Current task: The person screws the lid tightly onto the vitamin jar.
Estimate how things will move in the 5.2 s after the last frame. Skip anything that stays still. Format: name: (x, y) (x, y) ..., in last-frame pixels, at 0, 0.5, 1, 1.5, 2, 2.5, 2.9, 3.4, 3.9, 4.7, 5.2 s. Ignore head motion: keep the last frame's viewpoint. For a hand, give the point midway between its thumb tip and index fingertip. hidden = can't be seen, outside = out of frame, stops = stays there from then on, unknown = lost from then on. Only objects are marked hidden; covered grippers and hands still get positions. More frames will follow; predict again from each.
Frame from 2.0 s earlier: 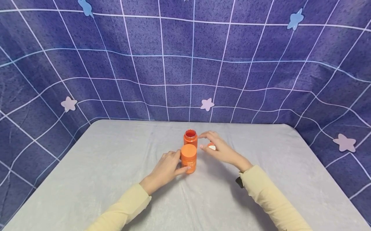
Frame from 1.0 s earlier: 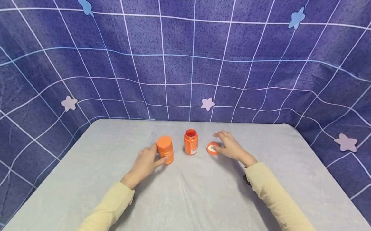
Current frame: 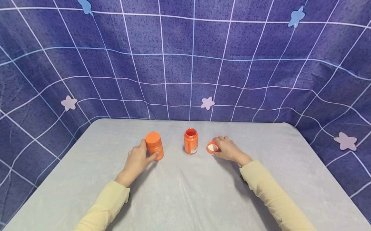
orange vitamin jar body: (191, 141) (191, 141) (191, 141) (191, 141) (191, 141) (191, 142) (191, 141) (191, 145) (193, 149) (195, 153) (195, 153)
orange lid with white liner: (213, 148) (213, 147) (214, 141) (212, 138) (210, 136) (208, 135) (207, 135) (206, 136) (206, 138) stops
left hand: (149, 149) (150, 137) (161, 134) (178, 139) (182, 141) (187, 140) (186, 141) (186, 144) (188, 148) (190, 152) (190, 154)
right hand: (209, 148) (210, 147) (211, 142) (208, 138) (206, 137) (204, 135) (203, 135) (203, 136) (202, 139) stops

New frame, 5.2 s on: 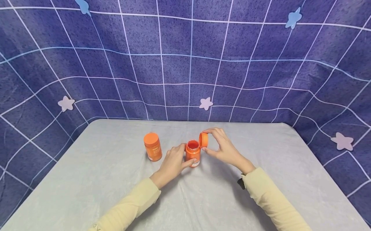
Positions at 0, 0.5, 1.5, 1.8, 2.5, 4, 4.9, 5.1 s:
orange lid with white liner: (203, 140) (201, 140) (195, 142) stops
right hand: (199, 141) (198, 141) (191, 146) stops

